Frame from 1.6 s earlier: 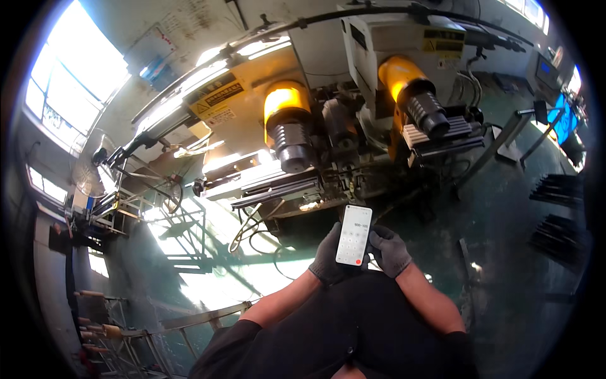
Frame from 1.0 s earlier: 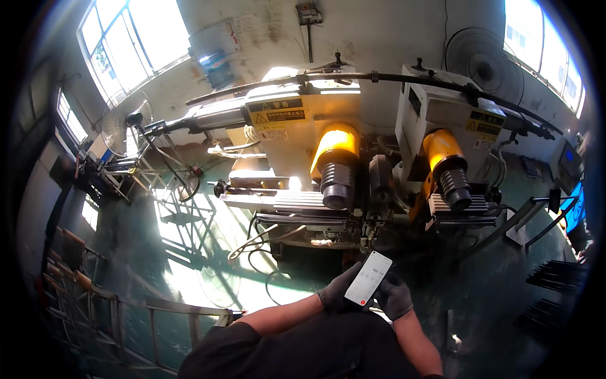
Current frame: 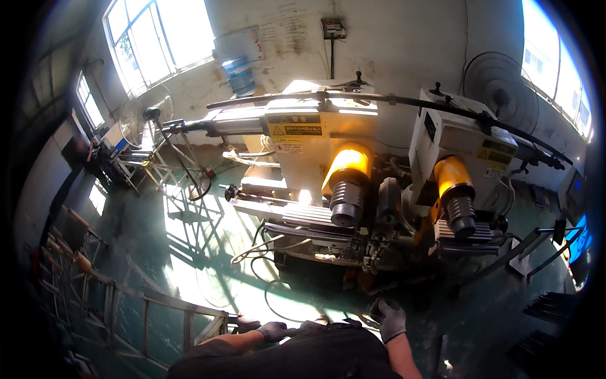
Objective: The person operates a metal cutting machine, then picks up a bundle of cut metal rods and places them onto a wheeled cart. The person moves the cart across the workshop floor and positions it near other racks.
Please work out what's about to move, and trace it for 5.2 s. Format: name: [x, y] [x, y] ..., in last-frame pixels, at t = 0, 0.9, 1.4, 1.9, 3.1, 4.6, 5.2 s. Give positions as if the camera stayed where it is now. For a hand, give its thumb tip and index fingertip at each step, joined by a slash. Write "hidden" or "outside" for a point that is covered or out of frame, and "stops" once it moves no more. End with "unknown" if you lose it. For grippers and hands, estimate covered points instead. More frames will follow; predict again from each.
left hand: [296, 331]/[285, 333] [309, 318]/[298, 329] [308, 323]/[298, 327] [309, 327]/[302, 332] [307, 331]/[299, 337] [306, 332]/[297, 336] [303, 337]/[301, 341]
right hand: [381, 302]/[378, 301] [384, 304]/[383, 300] [384, 302]/[383, 300] [386, 305]/[384, 303] [388, 314]/[384, 314] [374, 310]/[371, 310] [322, 330]/[329, 332]

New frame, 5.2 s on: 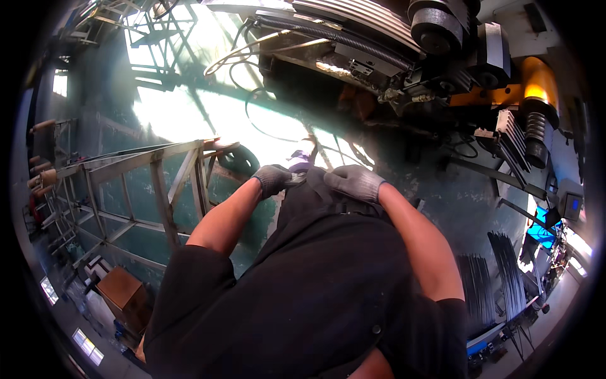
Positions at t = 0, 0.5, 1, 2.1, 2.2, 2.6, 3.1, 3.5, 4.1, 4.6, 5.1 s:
left hand: [294, 179]/[291, 183] [285, 186]/[285, 193] [296, 183]/[295, 181] [294, 180]/[292, 181] [289, 184]/[289, 183] [302, 172]/[295, 174] [286, 174]/[279, 173] [299, 100]/[299, 95] [343, 155]/[341, 154] [306, 144]/[303, 139] [368, 159]/[367, 160]
right hand: [325, 184]/[331, 183] [338, 204]/[334, 197] [343, 195]/[342, 187] [343, 189]/[343, 182] [343, 189]/[343, 182] [334, 191]/[336, 180] [365, 173]/[366, 169] [375, 238]/[376, 239] [362, 230]/[363, 229] [354, 238]/[356, 239] [356, 247]/[355, 247]

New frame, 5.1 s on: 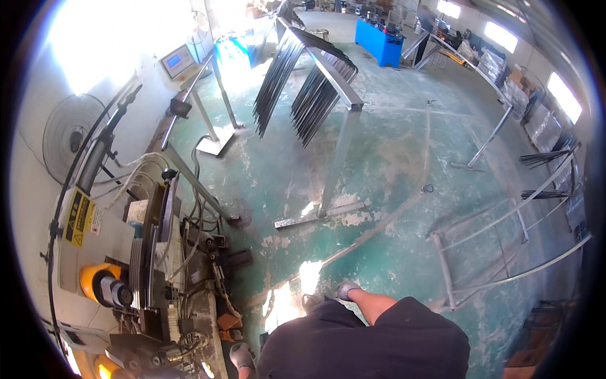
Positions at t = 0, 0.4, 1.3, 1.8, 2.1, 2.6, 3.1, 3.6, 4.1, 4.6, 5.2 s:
left hand: [246, 343]/[247, 343] [256, 298]/[255, 298] [190, 146]/[189, 146] [172, 150]/[168, 151] stops
right hand: [333, 294]/[337, 290] [323, 277]/[327, 276] [264, 181]/[266, 181] [182, 112]/[179, 107] [167, 118]/[166, 113] [196, 128]/[197, 128] [202, 138]/[208, 132] [180, 134]/[177, 120] [186, 131]/[184, 124] [195, 135]/[194, 132] [178, 135]/[170, 128]

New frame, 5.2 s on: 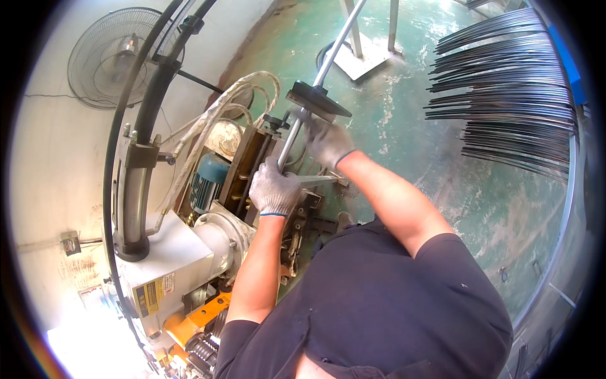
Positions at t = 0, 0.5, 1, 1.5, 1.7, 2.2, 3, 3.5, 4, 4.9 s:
black metal stop plate: [317, 100] [317, 100] [317, 100] [317, 100] [317, 100] [311, 103] [309, 101] [308, 101] [307, 94] [321, 80]
left hand: [286, 175]/[276, 170] [260, 201]/[255, 191] [305, 249]/[304, 244] [299, 250]/[298, 246] [290, 234]/[290, 230] [254, 190]/[254, 188] [262, 177]/[263, 177] [261, 180]/[262, 181] [264, 177]/[265, 178] [255, 152]/[254, 147]
right hand: [304, 138]/[288, 117] [302, 203]/[271, 192] [281, 215]/[261, 190] [294, 211]/[293, 205] [318, 189]/[321, 184] [338, 102]/[341, 95] [339, 127]/[327, 121] [335, 134]/[329, 127] [325, 128]/[327, 123] [311, 128]/[317, 124]

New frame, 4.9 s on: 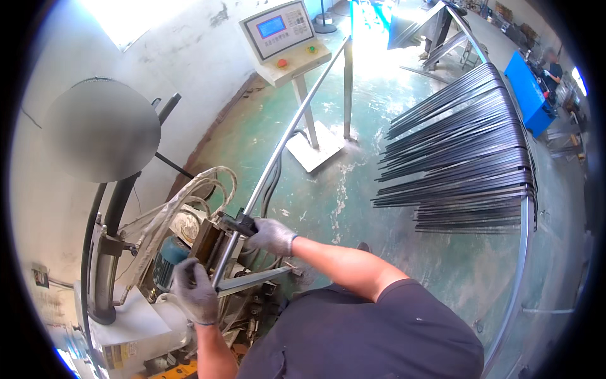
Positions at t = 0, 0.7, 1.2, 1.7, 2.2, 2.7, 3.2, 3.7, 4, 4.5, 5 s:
black metal stop plate: [238, 225] [251, 190] [263, 163] stops
left hand: [198, 265]/[196, 261] [286, 125]/[282, 125] [305, 110]/[304, 112] [314, 110]/[310, 112] [323, 88]/[321, 90] [326, 81]/[323, 84] [328, 80]/[325, 83] stops
right hand: [245, 245]/[253, 238] [411, 208]/[410, 211] [505, 194]/[506, 204] [512, 176]/[511, 179] [502, 137]/[503, 142] [489, 92]/[488, 100] [479, 77]/[481, 90] [506, 86]/[516, 84] stops

